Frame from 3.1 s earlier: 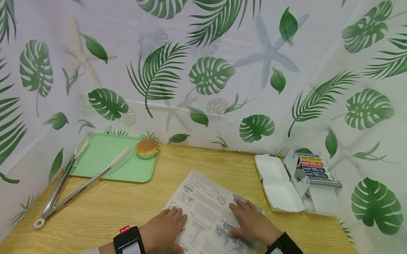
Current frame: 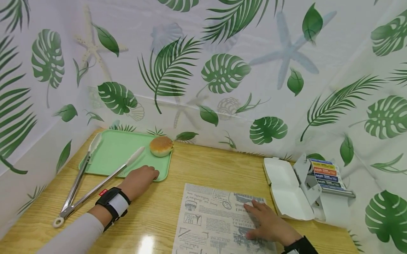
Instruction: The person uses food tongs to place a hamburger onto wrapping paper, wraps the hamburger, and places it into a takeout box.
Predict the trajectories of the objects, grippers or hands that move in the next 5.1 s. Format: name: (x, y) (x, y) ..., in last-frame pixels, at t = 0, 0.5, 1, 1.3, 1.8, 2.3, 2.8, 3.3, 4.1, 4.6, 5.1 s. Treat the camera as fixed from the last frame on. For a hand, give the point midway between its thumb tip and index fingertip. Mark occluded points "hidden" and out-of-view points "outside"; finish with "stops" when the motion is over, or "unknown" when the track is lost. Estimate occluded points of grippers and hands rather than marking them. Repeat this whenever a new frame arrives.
metal tongs with white tips: (92, 181) (92, 181) (95, 178) (95, 177) (96, 173) (166, 169) (226, 182) (222, 173) (188, 157) (177, 154) (178, 153)
left hand: (164, 177) (138, 162) (114, 169) (112, 169) (112, 165) (173, 162) (222, 171) (218, 174) (150, 175) stops
right hand: (247, 212) (247, 212) (247, 211) (247, 212) (248, 209) (218, 194) (220, 183) (227, 181) (209, 166) (198, 163) (201, 162)

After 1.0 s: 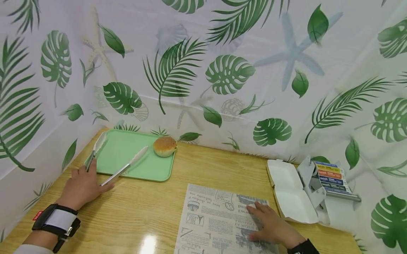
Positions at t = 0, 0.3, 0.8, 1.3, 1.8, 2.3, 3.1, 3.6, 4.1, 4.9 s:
metal tongs with white tips: (100, 176) (100, 176) (101, 172) (170, 169) (230, 183) (225, 173) (192, 158) (180, 154) (182, 153) (249, 188)
hamburger: (165, 146) (165, 146) (165, 146) (165, 146) (165, 146) (165, 146) (165, 146) (165, 146) (161, 145) (216, 166)
left hand: (118, 169) (116, 168) (116, 165) (176, 162) (225, 172) (221, 175) (153, 175) stops
right hand: (250, 213) (250, 213) (251, 210) (221, 195) (223, 184) (230, 182) (212, 167) (201, 163) (204, 162) (262, 192)

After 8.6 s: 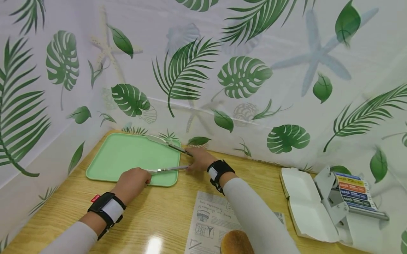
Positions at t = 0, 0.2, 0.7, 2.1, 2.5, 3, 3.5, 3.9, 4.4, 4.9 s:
newsprint-patterned wrapping paper: (228, 229) (228, 229) (228, 229) (239, 247) (232, 244) (231, 228) stops
hamburger: (237, 244) (237, 244) (237, 244) (237, 244) (233, 233) (234, 218) stops
left hand: (155, 177) (155, 177) (158, 180) (221, 239) (218, 220) (228, 197) (230, 195) (224, 196) (205, 212) (203, 213)
right hand: (192, 156) (194, 156) (225, 157) (272, 247) (267, 245) (262, 240) (262, 240) (263, 239) (264, 241) (242, 172)

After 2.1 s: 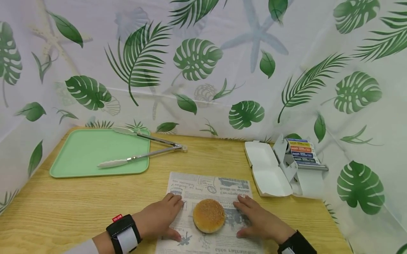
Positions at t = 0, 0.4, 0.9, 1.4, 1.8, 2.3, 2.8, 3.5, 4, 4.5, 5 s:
newsprint-patterned wrapping paper: (209, 215) (203, 214) (202, 201) (203, 202) (203, 201) (203, 201) (203, 201) (204, 204) (203, 203) (201, 209) (203, 210)
hamburger: (209, 216) (204, 206) (205, 193) (204, 192) (204, 192) (204, 192) (204, 192) (204, 192) (204, 192) (204, 192) hidden
left hand: (193, 212) (190, 196) (199, 176) (201, 174) (194, 176) (177, 192) (176, 193) stops
right hand: (238, 211) (235, 210) (230, 207) (230, 207) (231, 206) (232, 207) (210, 151) (202, 152) (204, 151) (210, 171) (209, 201)

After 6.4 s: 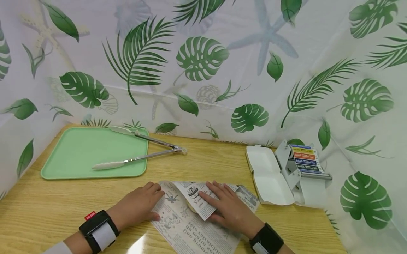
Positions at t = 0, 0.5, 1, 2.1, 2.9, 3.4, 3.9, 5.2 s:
newsprint-patterned wrapping paper: (202, 214) (204, 214) (203, 215) (197, 216) (200, 200) (204, 202) (206, 205) (204, 208)
left hand: (172, 198) (172, 199) (173, 200) outside (221, 209) (213, 179) (214, 179) (213, 193)
right hand: (209, 199) (210, 193) (209, 197) (209, 197) (213, 195) (214, 192) (221, 191) (207, 211)

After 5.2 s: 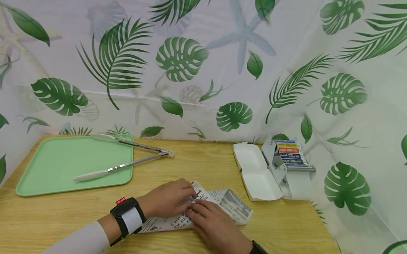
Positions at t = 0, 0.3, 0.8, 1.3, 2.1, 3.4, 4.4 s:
left hand: (201, 194) (200, 203) (202, 202) (199, 205) (192, 206) (187, 205) (188, 205)
right hand: (196, 212) (195, 212) (201, 207) (209, 204) (206, 202) (203, 210) (201, 206)

